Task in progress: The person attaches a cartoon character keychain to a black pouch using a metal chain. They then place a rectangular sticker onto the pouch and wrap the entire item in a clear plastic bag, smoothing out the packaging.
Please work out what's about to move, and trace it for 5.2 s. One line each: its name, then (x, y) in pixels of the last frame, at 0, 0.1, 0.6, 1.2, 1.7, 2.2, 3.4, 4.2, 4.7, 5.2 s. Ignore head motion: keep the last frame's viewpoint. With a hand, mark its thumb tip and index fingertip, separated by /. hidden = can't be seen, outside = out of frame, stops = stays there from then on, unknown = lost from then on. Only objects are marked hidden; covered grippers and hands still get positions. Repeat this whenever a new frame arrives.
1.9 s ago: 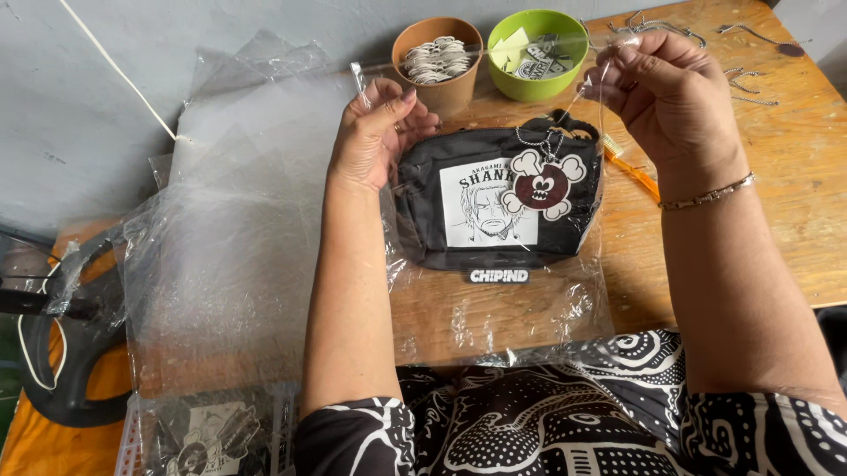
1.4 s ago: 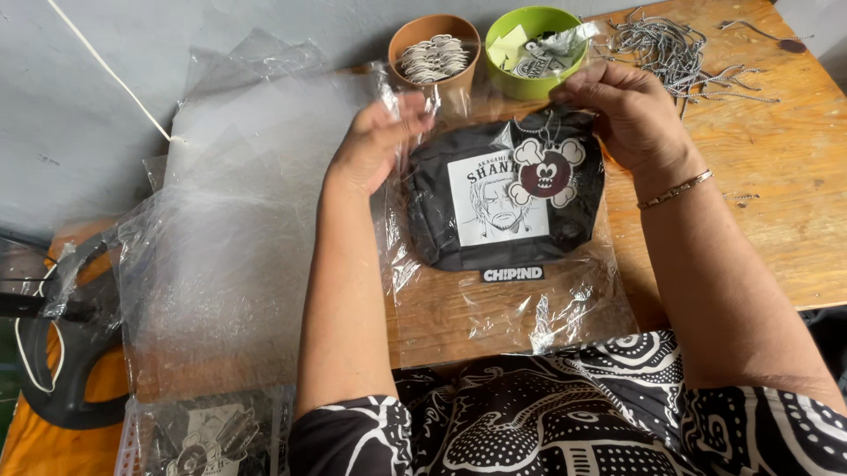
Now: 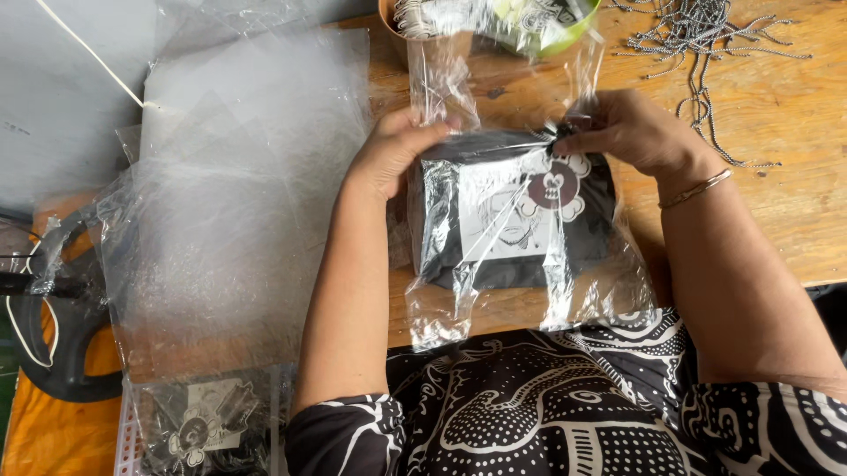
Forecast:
black pouch with skull keychain: (513, 209) (518, 194) (537, 136) (519, 90) (517, 112) (534, 85) (529, 69) (511, 82) (509, 88) (509, 123)
clear plastic bag: (516, 188) (525, 181) (545, 146) (528, 101) (523, 117) (537, 94) (540, 78) (527, 85) (518, 90) (509, 126)
rectangular CHIPIND sticker: hidden hidden hidden hidden hidden (541, 224) hidden (504, 211) (503, 195) (455, 225)
left hand: (451, 127)/(452, 113) (400, 81)/(441, 114) (435, 110)/(467, 122) (494, 167)/(492, 158) (485, 177)/(484, 150) (495, 161)/(493, 170) (514, 196)/(517, 175) (505, 213)/(519, 179) (506, 178)/(513, 168) (462, 215)/(469, 201)
right hand: (558, 152)/(563, 139) (568, 132)/(573, 127) (636, 71)/(611, 28) (620, 71)/(640, 36) (598, 124)/(605, 115) (609, 92)/(613, 55) (625, 63)/(640, 53) (561, 120)/(583, 69) (544, 122)/(568, 98) (647, 92)/(641, 98)

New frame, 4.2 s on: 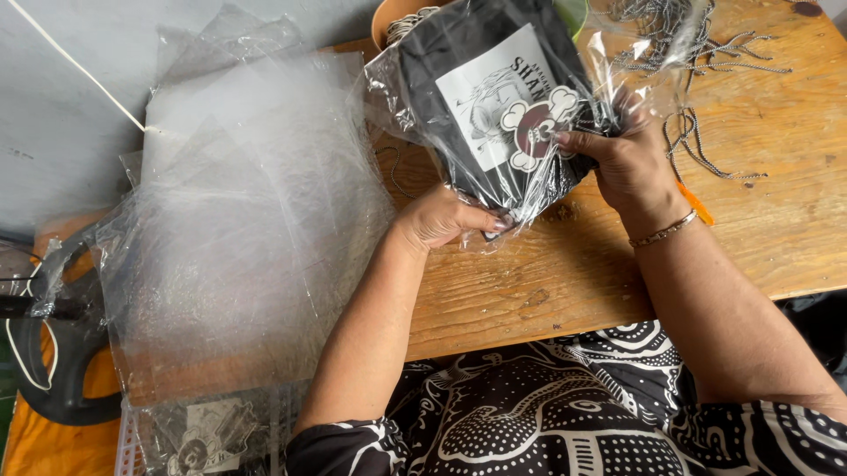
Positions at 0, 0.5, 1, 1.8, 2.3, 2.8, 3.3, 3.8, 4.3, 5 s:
black pouch with skull keychain: (500, 103) (499, 109) (501, 143) (528, 178) (563, 183) (567, 189) (568, 197) (574, 202) (589, 199) (597, 194)
clear plastic bag: (516, 106) (507, 111) (501, 145) (533, 180) (570, 191) (559, 192) (556, 204) (558, 206) (573, 211) (582, 215)
rectangular CHIPIND sticker: (498, 227) (496, 212) (451, 242) (451, 241) (449, 235) (461, 235) (462, 240) (474, 246) (472, 239) (478, 236)
left hand: (499, 229)/(512, 196) (499, 195)/(505, 185) (457, 232)/(464, 218) (455, 227)/(471, 198) (468, 227)/(477, 204) (484, 228)/(490, 200) (479, 236)/(493, 193) (466, 229)/(491, 201) (474, 220)/(496, 195) (478, 232)/(470, 172)
right hand: (550, 140)/(569, 91) (534, 141)/(556, 118) (632, 111)/(627, 116) (629, 188)/(628, 177) (677, 230)/(549, 201) (540, 217)/(516, 191) (582, 206)/(495, 229) (519, 209)/(462, 215) (483, 220)/(456, 213) (494, 221)/(483, 201)

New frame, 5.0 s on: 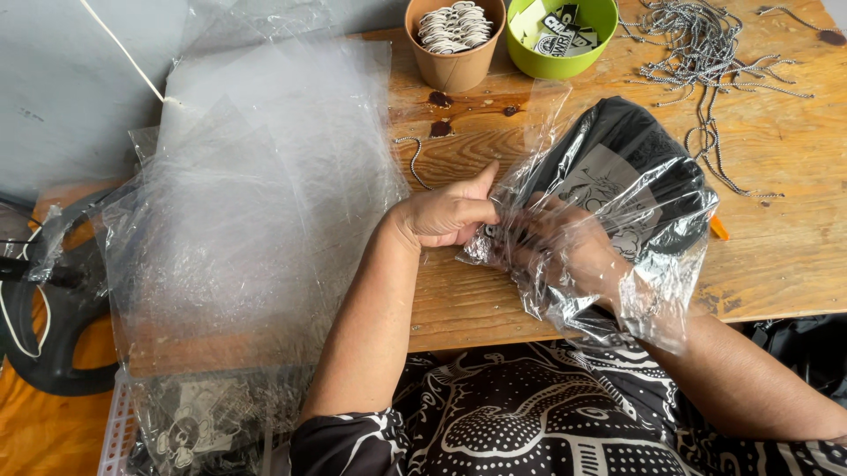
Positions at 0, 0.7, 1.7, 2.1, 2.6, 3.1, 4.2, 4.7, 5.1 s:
black pouch with skull keychain: (619, 198) (619, 210) (598, 216) (589, 224) (578, 226) (578, 227) (582, 228) (576, 231) (543, 204)
clear plastic bag: (602, 218) (605, 216) (598, 220) (595, 224) (589, 224) (589, 231) (605, 233) (603, 241) (548, 191)
rectangular CHIPIND sticker: (495, 231) hidden hidden hidden hidden hidden (553, 175) (538, 182) (517, 203)
left hand: (497, 227)/(491, 168) (472, 235)/(513, 182) (462, 226)/(481, 206) (460, 233)/(467, 217) (548, 199)/(543, 159) (551, 205)/(546, 168) (558, 210)/(565, 181) (565, 217)/(553, 187) (550, 210)/(503, 244)
right hand: (515, 217)/(502, 198) (527, 235)/(529, 222) (580, 223)/(581, 208) (651, 191)/(637, 181) (598, 188)/(587, 175) (576, 212)/(566, 194) (613, 236)/(612, 188) (667, 255)/(679, 180) (728, 174)/(721, 167)

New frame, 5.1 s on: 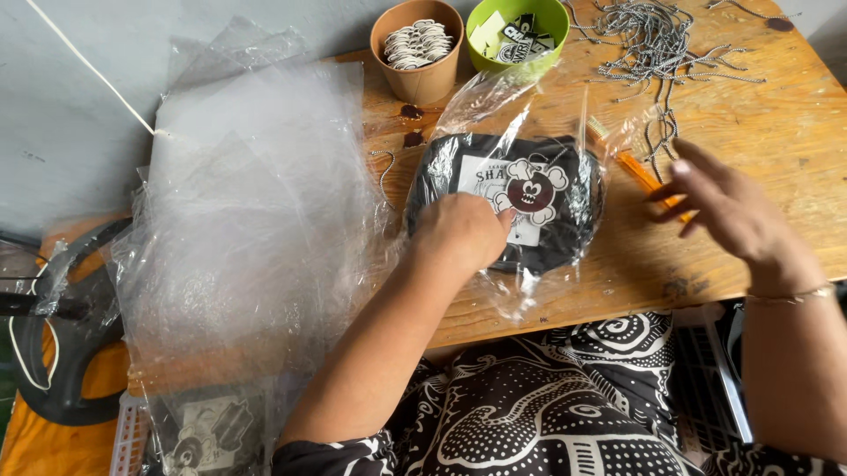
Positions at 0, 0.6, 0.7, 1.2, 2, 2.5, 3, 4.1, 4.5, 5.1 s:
black pouch with skull keychain: (506, 201) (506, 204) (505, 202) (504, 219) (499, 228) (499, 219) (516, 215) (497, 196) (495, 200) (525, 178)
clear plastic bag: (510, 188) (508, 195) (508, 189) (504, 175) (498, 178) (496, 174) (508, 170) (494, 168) (492, 179) (525, 178)
rectangular CHIPIND sticker: (488, 202) (470, 227) (470, 230) (465, 249) (468, 260) (466, 252) (484, 260) (460, 237) (449, 241) (492, 235)
left hand: (512, 206)/(472, 242) (454, 134)/(442, 152) (457, 132)/(446, 145) (436, 116)/(432, 127) (441, 156)/(437, 140) (431, 130)/(423, 119) (425, 136)/(425, 136) (395, 112)/(364, 87) (390, 109)/(387, 93) (418, 107)/(384, 155)
right hand: (677, 159)/(674, 153) (582, 131)/(588, 125) (589, 113)/(591, 108) (576, 63)/(576, 73) (547, 105)/(552, 107) (545, 125)/(561, 148) (607, 73)/(585, 64) (607, 95)/(590, 83) (570, 195)/(571, 153) (608, 108)/(593, 95)

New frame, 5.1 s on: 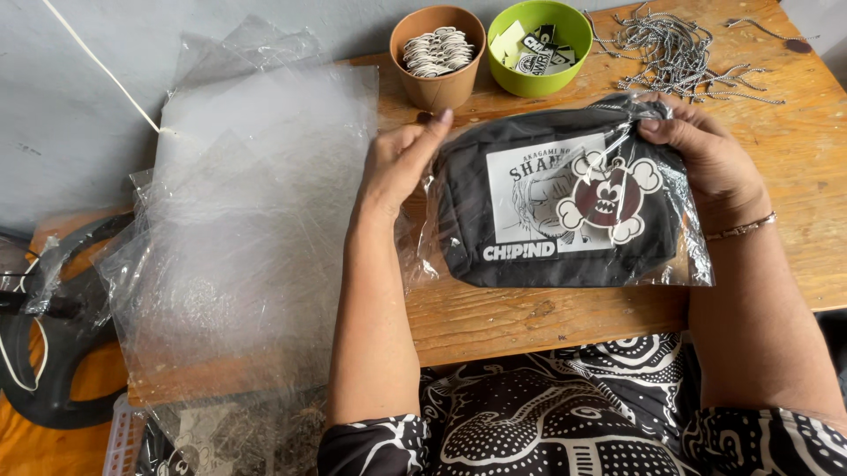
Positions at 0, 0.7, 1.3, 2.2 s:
black pouch with skull keychain: (556, 196) (522, 192) (512, 196) (505, 197)
clear plastic bag: (556, 196) (516, 195) (510, 196) (503, 196)
rectangular CHIPIND sticker: (519, 251) (489, 233) stops
left hand: (450, 119)/(411, 167) (445, 166)/(405, 146) (501, 166)/(487, 133) (503, 178)/(485, 139)
right hand: (643, 128)/(626, 113) (589, 151)/(604, 117) (503, 204)/(525, 146) (520, 214)/(540, 149)

